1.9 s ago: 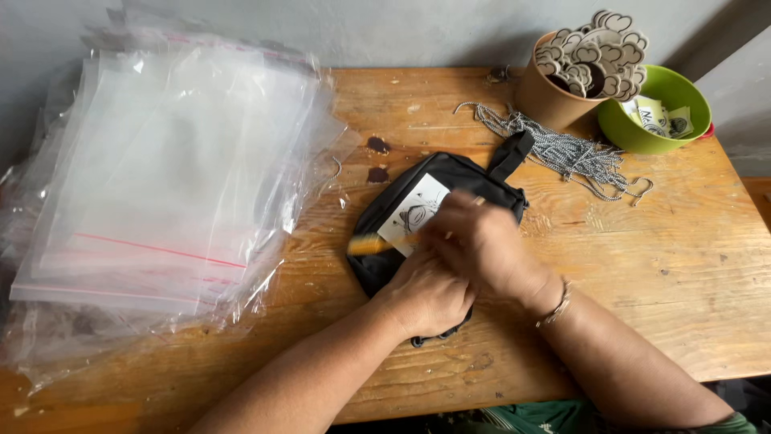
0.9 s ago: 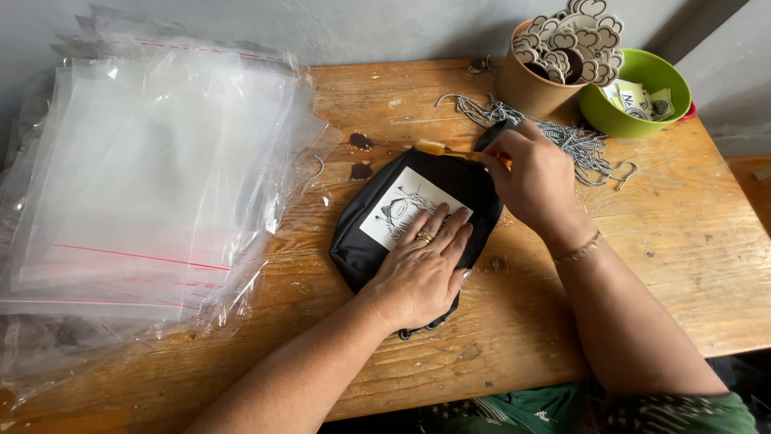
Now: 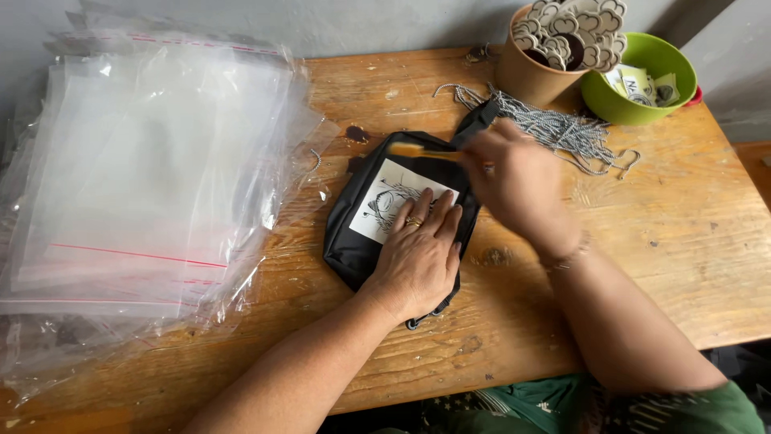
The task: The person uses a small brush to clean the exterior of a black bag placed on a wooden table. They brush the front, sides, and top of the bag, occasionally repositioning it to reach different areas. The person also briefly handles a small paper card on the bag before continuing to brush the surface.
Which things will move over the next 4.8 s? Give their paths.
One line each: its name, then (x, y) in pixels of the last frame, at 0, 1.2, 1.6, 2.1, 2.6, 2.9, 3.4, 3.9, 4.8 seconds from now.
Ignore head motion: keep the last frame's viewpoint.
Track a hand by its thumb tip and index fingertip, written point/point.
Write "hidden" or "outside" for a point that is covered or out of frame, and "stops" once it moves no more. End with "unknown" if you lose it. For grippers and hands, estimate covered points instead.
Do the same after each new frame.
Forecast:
black pouch with white printed label: (401, 222) (401, 221) (406, 220) (397, 220) (393, 208) (395, 209) (386, 211) (402, 227) (416, 239)
orange toothbrush: (443, 154) (437, 148) (471, 156) (452, 178) (469, 229) (473, 256) (493, 160) (448, 192) (483, 149)
left hand: (460, 245)/(457, 208) (459, 247)/(456, 208) (462, 247)/(459, 208) (452, 230)/(445, 194) (391, 196)/(364, 164) (386, 196)/(371, 165) (394, 195)/(390, 171) (438, 250)/(422, 218) (448, 263)/(421, 226)
right hand: (462, 163)/(469, 153) (449, 148)/(461, 152) (483, 155)/(494, 158) (469, 181)/(476, 178) (491, 218)/(486, 220) (492, 249)/(498, 252) (510, 162)/(518, 156) (465, 192)/(466, 182) (499, 157)/(505, 150)

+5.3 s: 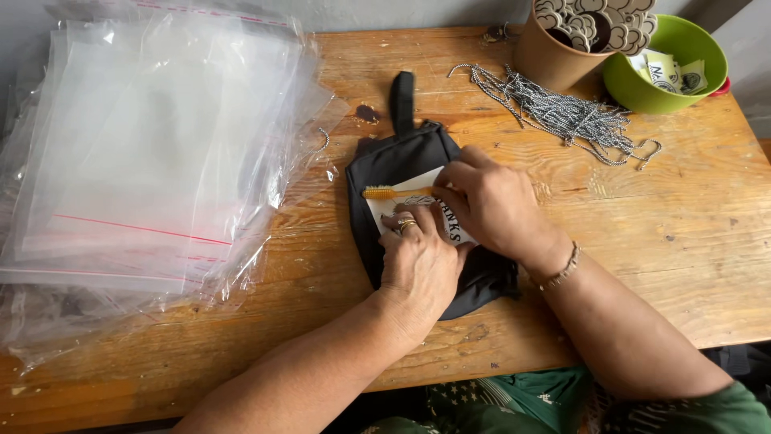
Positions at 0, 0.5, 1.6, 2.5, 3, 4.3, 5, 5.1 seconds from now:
black pouch with white printed label: (429, 222) (461, 236) (441, 218) (419, 179) (432, 179) (436, 184) stops
orange toothbrush: (417, 192) (442, 166) (583, 162) (493, 143) (536, 128) (493, 157) (541, 189) (530, 165)
left hand: (472, 246)/(421, 211) (468, 238)/(459, 240) (480, 209)/(414, 171) (468, 168)/(403, 119) (478, 184)/(407, 123) (480, 182)/(432, 124) (477, 180)/(431, 120) (480, 186)/(432, 125)
right hand: (439, 193)/(441, 188) (463, 166)/(468, 158) (620, 159)/(621, 158) (501, 161)/(491, 148) (547, 137)/(541, 132) (510, 161)/(504, 152) (568, 187)/(552, 187) (552, 164)/(552, 160)

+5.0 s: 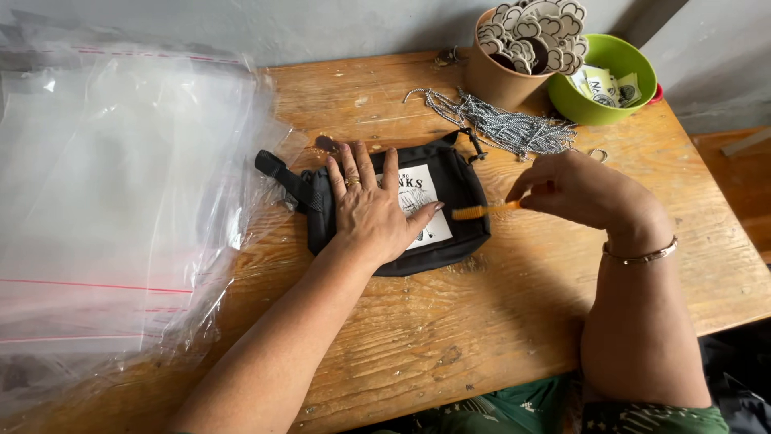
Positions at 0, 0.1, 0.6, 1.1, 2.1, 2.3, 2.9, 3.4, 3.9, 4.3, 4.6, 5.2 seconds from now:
black pouch with white printed label: (398, 210) (398, 211) (398, 210) (397, 210) (397, 210) (400, 208) (409, 217) (411, 218) (410, 216) (411, 216) (406, 206) (388, 207)
orange toothbrush: (501, 207) (489, 184) (475, 162) (475, 172) (500, 175) (495, 159) (402, 163) (463, 159) (500, 162) (504, 209) (509, 152) (430, 193)
left hand: (438, 204)/(389, 149) (441, 210)/(391, 153) (441, 198)/(392, 150) (439, 195)/(390, 150) (439, 197)/(391, 152) (439, 195)/(390, 149) (477, 231)/(457, 212) (467, 235)/(456, 208) (468, 236)/(454, 205) (462, 221)/(433, 159) (418, 182)/(380, 133) (374, 160)/(365, 144)
right hand: (525, 204)/(510, 204) (508, 183)/(509, 178) (487, 165)/(484, 156) (489, 173)/(484, 163) (512, 178)/(510, 165) (509, 163)/(507, 152) (433, 175)/(409, 165) (501, 163)/(480, 153) (537, 167)/(517, 155) (527, 197)/(505, 196) (538, 153)/(521, 145) (454, 198)/(437, 194)

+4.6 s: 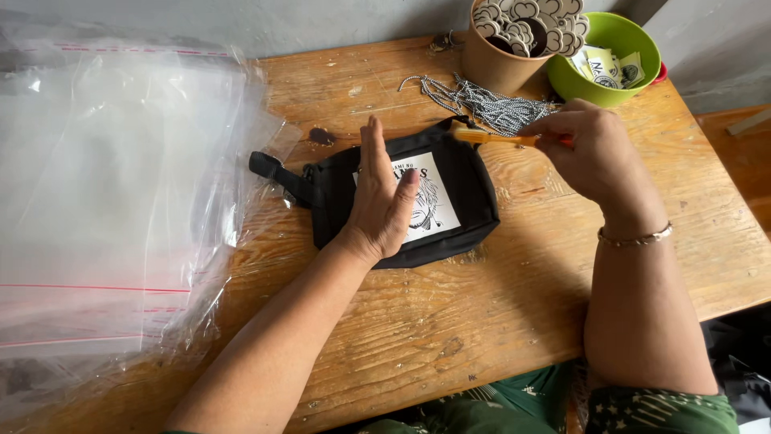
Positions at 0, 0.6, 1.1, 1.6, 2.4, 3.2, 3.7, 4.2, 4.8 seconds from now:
black pouch with white printed label: (404, 198) (386, 199) (395, 188) (391, 175) (398, 186) (408, 187) (405, 189) (392, 199) (382, 198)
orange toothbrush: (508, 139) (428, 183) (555, 97) (554, 85) (431, 156) (395, 157) (431, 127) (484, 149) (491, 199)
left hand: (415, 173)/(374, 123) (370, 151)/(360, 135) (361, 150)/(345, 150) (441, 240)/(426, 227) (427, 220)/(343, 134) (428, 220)/(336, 126) (432, 219)/(342, 127) (445, 197)/(384, 133) (432, 224)/(400, 145)
right hand: (538, 138)/(520, 130) (452, 188)/(435, 184) (585, 112)/(570, 97) (587, 106)/(570, 88) (456, 167)/(434, 160) (421, 172)/(400, 160) (452, 151)/(431, 139) (505, 157)/(489, 152) (515, 197)/(501, 196)

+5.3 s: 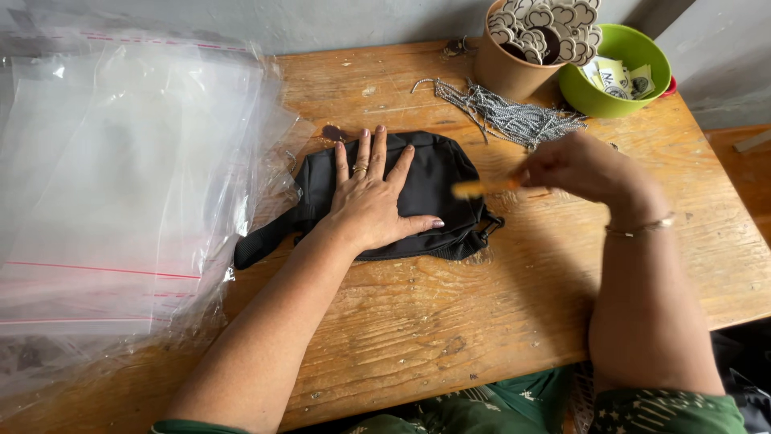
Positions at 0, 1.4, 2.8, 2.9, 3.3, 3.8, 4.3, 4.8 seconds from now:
black pouch with white printed label: (392, 195) (391, 195) (414, 196) stops
orange toothbrush: (500, 186) (493, 133) (469, 142) (458, 144) (410, 143) (384, 146) (424, 146) (485, 147)
left hand: (440, 223)/(409, 148) (437, 224)/(388, 132) (442, 215)/(419, 177) (447, 216)/(421, 177) stops
right hand: (520, 186)/(519, 181) (499, 142)/(497, 124) (493, 148)/(484, 136) (474, 148)/(467, 138) (429, 138)/(418, 133) (397, 144)/(391, 137) (439, 147)/(431, 137) (514, 142)/(500, 140)

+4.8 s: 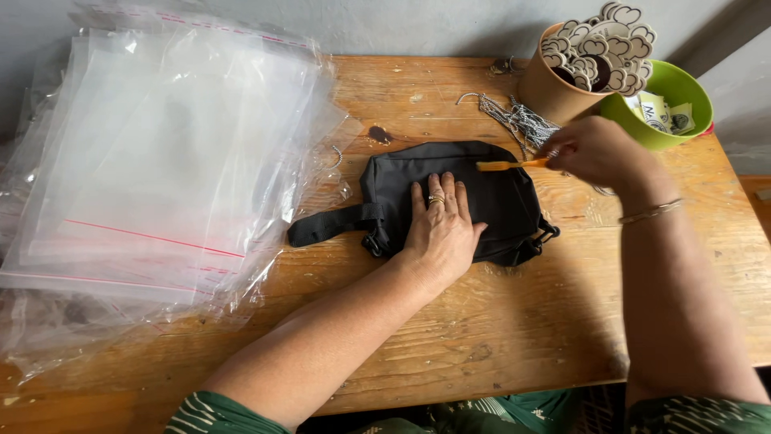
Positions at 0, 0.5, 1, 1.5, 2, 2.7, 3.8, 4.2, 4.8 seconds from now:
orange toothbrush: (524, 164) (538, 149) (568, 154) (516, 183) (489, 199) (495, 249) (507, 249) (495, 238) (471, 221)
left hand: (485, 225)/(459, 183) (485, 225)/(458, 183) (486, 221)/(459, 181) (433, 127)/(431, 143) (417, 133)/(429, 134) (457, 160)/(435, 153) stops
right hand: (554, 162)/(539, 159) (558, 152)/(553, 144) (533, 162)/(521, 156) (533, 192)/(528, 185) (512, 228)/(500, 216) (514, 280)/(506, 264) (515, 282)/(513, 265) (511, 267)/(498, 248) (492, 242)/(477, 236)

